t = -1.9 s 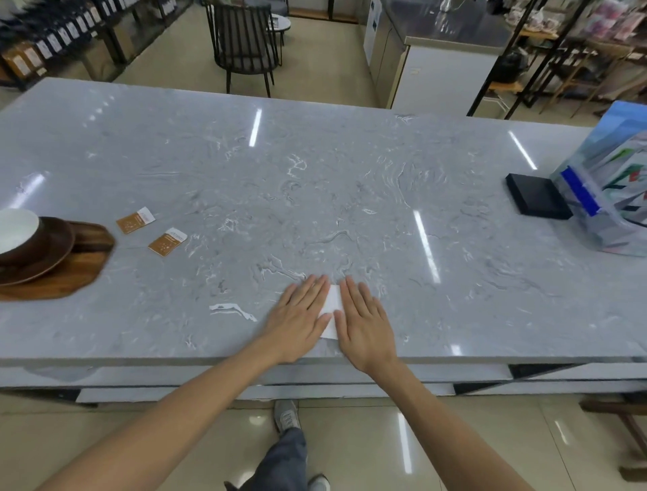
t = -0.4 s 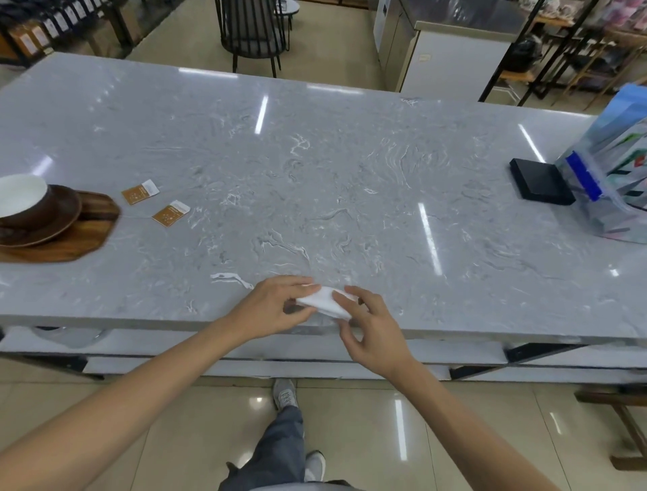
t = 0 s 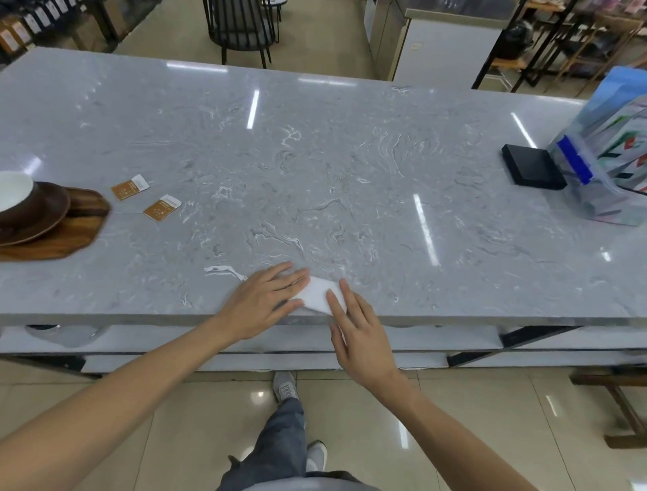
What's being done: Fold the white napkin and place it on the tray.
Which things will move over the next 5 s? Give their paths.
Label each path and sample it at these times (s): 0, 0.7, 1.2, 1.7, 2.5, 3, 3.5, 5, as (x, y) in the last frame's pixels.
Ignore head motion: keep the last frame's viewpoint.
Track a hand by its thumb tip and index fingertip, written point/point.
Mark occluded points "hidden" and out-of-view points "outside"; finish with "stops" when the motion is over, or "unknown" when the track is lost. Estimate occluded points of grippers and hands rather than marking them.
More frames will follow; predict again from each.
white napkin: (317, 295) (325, 306) (326, 321) (212, 337) outside outside outside outside
left hand: (298, 300)/(306, 277) (339, 308)/(349, 287) (326, 304)/(324, 291) (186, 330)/(195, 315) outside outside outside outside
right hand: (335, 324)/(334, 291) (353, 335)/(358, 313) (330, 331)/(330, 322) (235, 338)/(234, 327) outside outside outside outside

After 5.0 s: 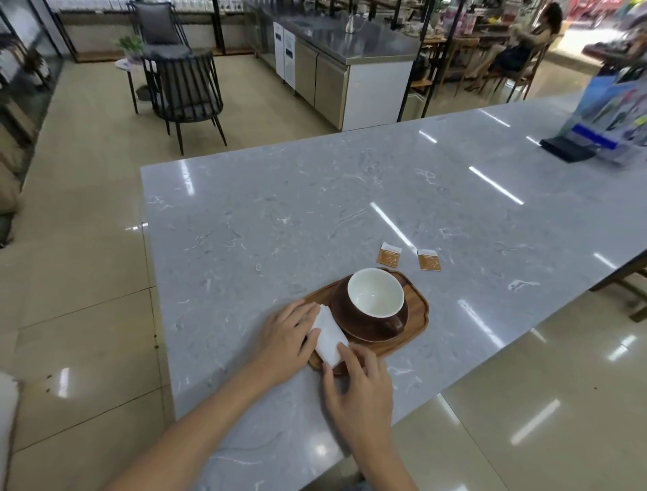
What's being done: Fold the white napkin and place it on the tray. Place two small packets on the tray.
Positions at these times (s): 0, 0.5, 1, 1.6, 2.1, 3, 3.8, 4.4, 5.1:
small orange and white packet: (389, 255) (389, 255) (389, 255) (386, 254) (380, 251) (405, 220) (426, 246) (449, 270) (455, 302)
small orange and white packet: (429, 260) (429, 260) (429, 260) (429, 260) (429, 260) (425, 260) (447, 251) (465, 268) (462, 300)
left hand: (316, 329)/(316, 309) (316, 320)/(320, 294) (319, 270)/(325, 257) (369, 253)/(366, 245) (380, 251)/(369, 240) (415, 221)/(412, 212) (435, 245)/(434, 237) (462, 266)/(460, 259) (465, 312)/(454, 301)
right hand: (325, 371)/(339, 350) (326, 366)/(339, 341) (419, 280)/(415, 273) (398, 248)/(403, 242) (394, 244)/(387, 241) (428, 262)/(436, 256) (457, 239)/(452, 256) (469, 253)/(468, 251) (468, 284)/(465, 286)

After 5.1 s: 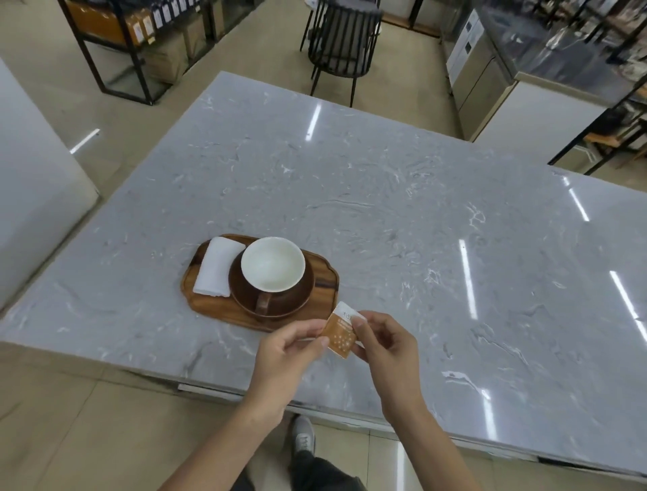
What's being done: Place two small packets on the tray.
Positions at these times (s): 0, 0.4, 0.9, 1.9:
small orange and white packet: (341, 328) (336, 308) (323, 295) (320, 296)
small orange and white packet: (343, 329) (340, 308) (328, 294) (326, 295)
left hand: (328, 339)/(328, 321) (323, 322)/(323, 309) (324, 324)/(321, 310) (331, 318)/(322, 310)
right hand: (361, 318)/(354, 317) (349, 299)/(345, 300) (335, 283)/(335, 284) (334, 283)/(328, 282)

